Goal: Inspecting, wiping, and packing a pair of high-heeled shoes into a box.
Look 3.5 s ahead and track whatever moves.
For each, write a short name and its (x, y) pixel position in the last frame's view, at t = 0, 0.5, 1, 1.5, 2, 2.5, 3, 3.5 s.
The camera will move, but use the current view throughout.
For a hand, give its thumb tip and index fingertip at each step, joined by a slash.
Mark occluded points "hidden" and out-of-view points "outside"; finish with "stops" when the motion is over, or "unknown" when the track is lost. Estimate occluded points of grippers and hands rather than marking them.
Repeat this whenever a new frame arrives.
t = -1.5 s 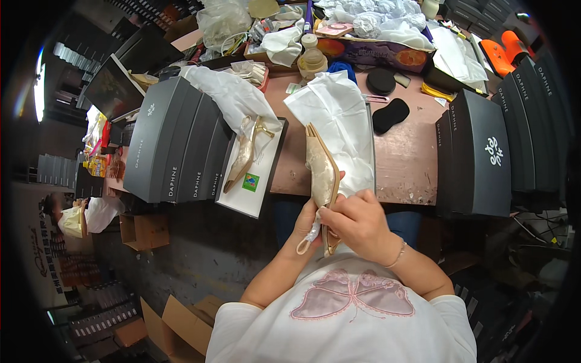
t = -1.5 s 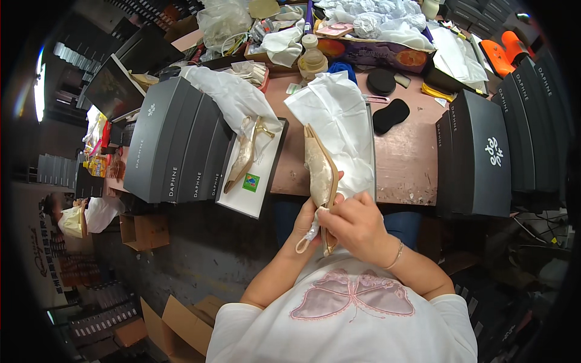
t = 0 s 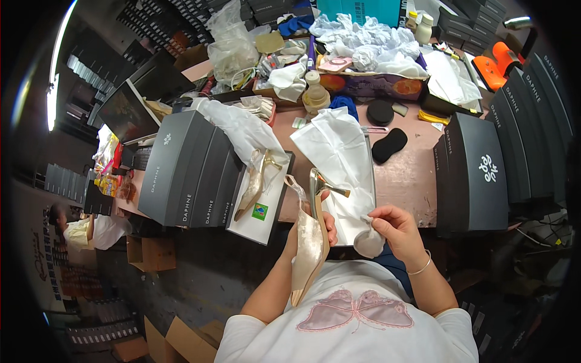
gold slingback high-heeled shoe: (310, 238) (318, 249) (309, 251) (315, 255) (354, 218) (354, 196) (351, 200) (424, 167)
gold slingback high-heeled shoe: (253, 183) (253, 183) (253, 183) (253, 183) (253, 183) (301, 211) (308, 223) (299, 229)
small white wiping cloth: (368, 240) (327, 218) (397, 197) (414, 184) stops
left hand: (301, 206)/(327, 192) (319, 222)/(339, 223) (318, 227)/(349, 225) (342, 243)/(358, 246) (276, 195)/(264, 181) (287, 219)/(301, 206) (305, 237)/(322, 218) (292, 233)/(297, 228)
right hand: (372, 222)/(369, 217) (337, 231)/(330, 221) (420, 167)/(420, 162) (403, 186)/(406, 160) (372, 254)/(359, 233) (374, 209)/(347, 209) (371, 216)/(345, 221) (413, 192)/(430, 169)

